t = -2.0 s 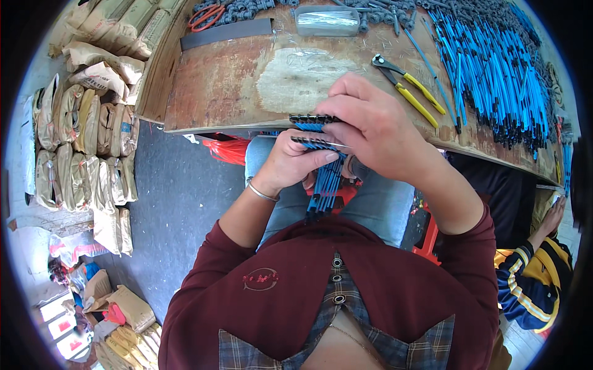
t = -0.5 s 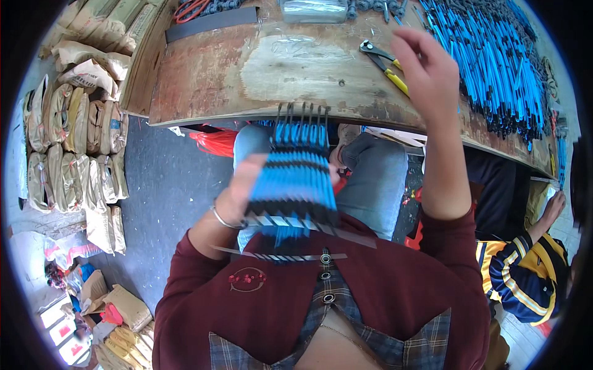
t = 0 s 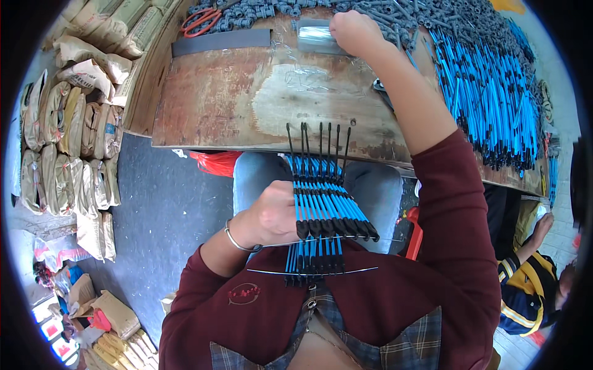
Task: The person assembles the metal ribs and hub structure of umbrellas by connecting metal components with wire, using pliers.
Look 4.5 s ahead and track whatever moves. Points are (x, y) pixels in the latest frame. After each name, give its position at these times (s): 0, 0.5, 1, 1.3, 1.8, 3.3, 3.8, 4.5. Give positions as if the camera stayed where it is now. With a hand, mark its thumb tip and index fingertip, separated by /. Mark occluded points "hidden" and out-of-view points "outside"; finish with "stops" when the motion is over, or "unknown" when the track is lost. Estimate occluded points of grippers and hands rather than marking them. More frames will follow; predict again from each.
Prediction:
bundle of blue and black umbrella ribs: (320, 203) (321, 195) (327, 202) (329, 203) (327, 203) (312, 185) (308, 178) (309, 176)
thin metal wire: hidden hidden (362, 113) (371, 132) (360, 125) (335, 106) (332, 101) (320, 98)
left hand: (320, 224)/(333, 211) (323, 223)/(335, 208) (324, 222)/(340, 209) (328, 223)/(343, 210) (324, 221)/(339, 211) (316, 213)/(324, 207) (316, 208)/(321, 204) (312, 208)/(322, 202)
right hand: (340, 31)/(339, 29) (333, 27)/(335, 28) (379, 120)/(370, 110) (391, 145)/(384, 136) (379, 135)/(371, 127) (356, 110)/(347, 105) (351, 104)/(343, 99) (339, 103)/(333, 98)

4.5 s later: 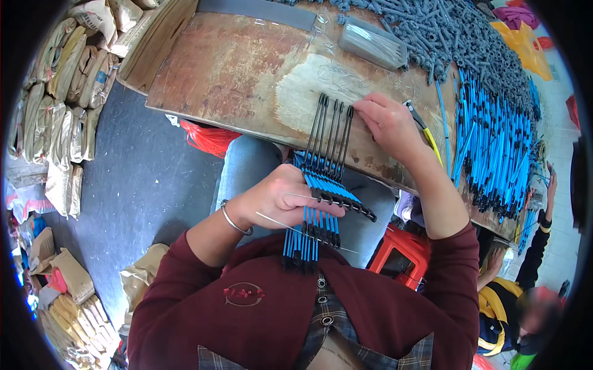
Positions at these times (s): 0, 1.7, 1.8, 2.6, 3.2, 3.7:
left hand: (318, 219)/(331, 215) (324, 218)/(343, 208) (324, 218)/(342, 209) (318, 207)/(343, 204) (323, 216)/(344, 208) (327, 218)/(344, 211)
right hand: (364, 114)/(359, 108) (364, 108)/(355, 100) (364, 108)/(354, 100) (358, 104)/(350, 97) (373, 117)/(349, 108) (378, 119)/(357, 114)

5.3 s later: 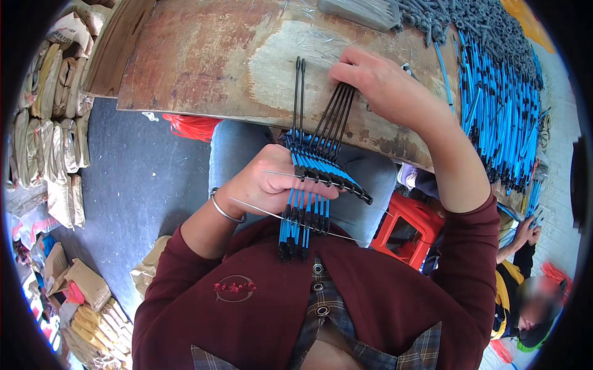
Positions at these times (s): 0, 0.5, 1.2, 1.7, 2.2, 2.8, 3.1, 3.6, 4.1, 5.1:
bundle of blue and black umbrella ribs: (313, 165) (313, 164) (312, 164) (311, 164) (310, 164) (302, 258) (315, 215) (328, 208) (319, 213) (316, 186)
left hand: (313, 203)/(333, 193) (316, 200)/(330, 193) (318, 198)/(330, 184) (318, 199)/(326, 184) (316, 198)/(324, 186) (309, 288)/(319, 283) (325, 234)/(333, 230) (336, 224)/(342, 202) (315, 202)/(321, 178) outside

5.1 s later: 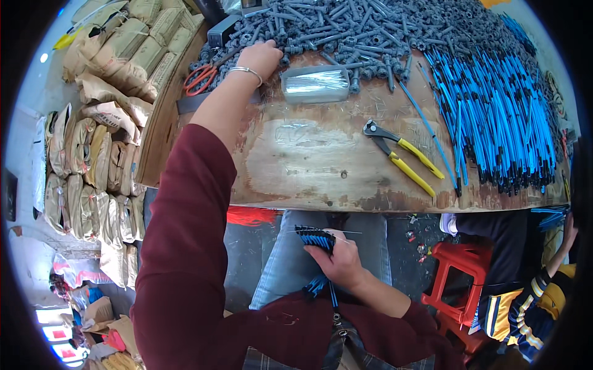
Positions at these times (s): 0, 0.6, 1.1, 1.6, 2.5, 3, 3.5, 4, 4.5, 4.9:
bundle of blue and black umbrella ribs: (319, 252) (312, 266) (318, 263) (316, 260) (313, 256) (311, 259) (311, 262) (309, 264) (303, 261) (297, 271)
gray plastic umbrella hub: hidden hidden (267, 220) (273, 229) (279, 233) (277, 232) (280, 232) (278, 241) (269, 244) (269, 251)
left hand: (271, 63)/(274, 57) (253, 153)/(241, 147) (257, 224)/(260, 195) (260, 233)/(268, 204) (272, 248)/(276, 216) (287, 252)/(274, 219) (285, 254)/(276, 218) (282, 258)/(275, 227) (277, 260)/(267, 233) (274, 266)/(269, 238)
right hand: (307, 251)/(320, 236) (301, 267)/(315, 251) (307, 266)/(324, 246) unknown

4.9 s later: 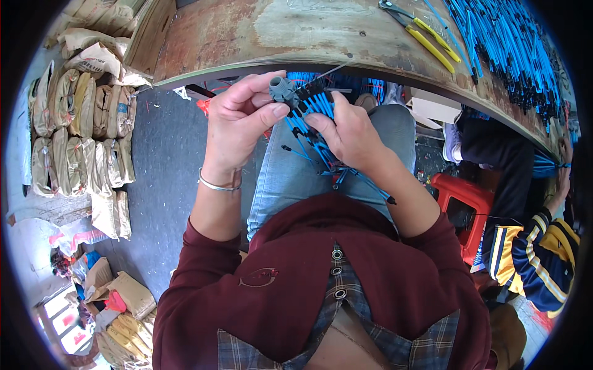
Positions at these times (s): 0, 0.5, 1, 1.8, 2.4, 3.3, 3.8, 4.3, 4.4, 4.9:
bundle of blue and black umbrella ribs: (313, 125) (313, 139) (318, 148) (338, 121) (320, 128) (310, 145) (310, 143) (311, 142) (309, 144) (303, 144)
gray plastic umbrella hub: (282, 90) (282, 103) (291, 112) (329, 66) (294, 82) (274, 104) (281, 96) (279, 92) (275, 94) (269, 99)
left hand: (287, 111)/(282, 74) (282, 125)/(286, 86) (290, 129)/(295, 96) (297, 90)/(288, 71) (307, 99)/(288, 73) (291, 117)/(282, 94) (288, 115)/(290, 92) (292, 108)/(292, 84) (289, 110)/(287, 84) (279, 112)/(282, 85)
right hand: (306, 122)/(322, 104) (307, 130)/(317, 119) (312, 134)/(320, 125) (335, 95)/(333, 95) (316, 119)/(325, 101) (306, 124)/(307, 115) (302, 107)/(316, 106) (310, 114)/(315, 111) (306, 116)/(314, 114) (294, 122)/(309, 118)

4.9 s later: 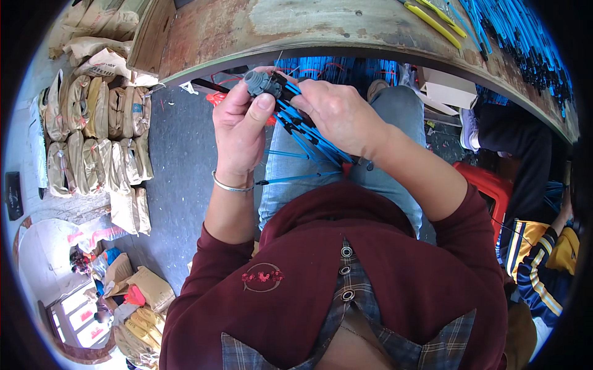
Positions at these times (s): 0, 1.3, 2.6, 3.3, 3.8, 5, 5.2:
bundle of blue and black umbrella ribs: (301, 128) (308, 147) (321, 144) (322, 154) (325, 169) (332, 161) (329, 172)
yellow-handled pliers: (426, 13) (426, 13) outside (374, 90) (394, 160) (386, 132) (394, 158)
gray plastic umbrella hub: (261, 84) (261, 117) (283, 107) (299, 110) (322, 131) (311, 118) (323, 128)
left hand: (271, 96)/(274, 70) (292, 133)/(287, 98) (317, 109)/(318, 99) (347, 138)/(329, 102) (359, 180)/(358, 130) (352, 159)/(350, 118) (354, 170)/(358, 129)
right hand: (290, 106)/(307, 101) (305, 128)/(302, 119) (417, 7)/outside (408, 80)/(375, 67) (428, 188)/(397, 144) (416, 175)/(399, 127) (430, 205)/(411, 167)

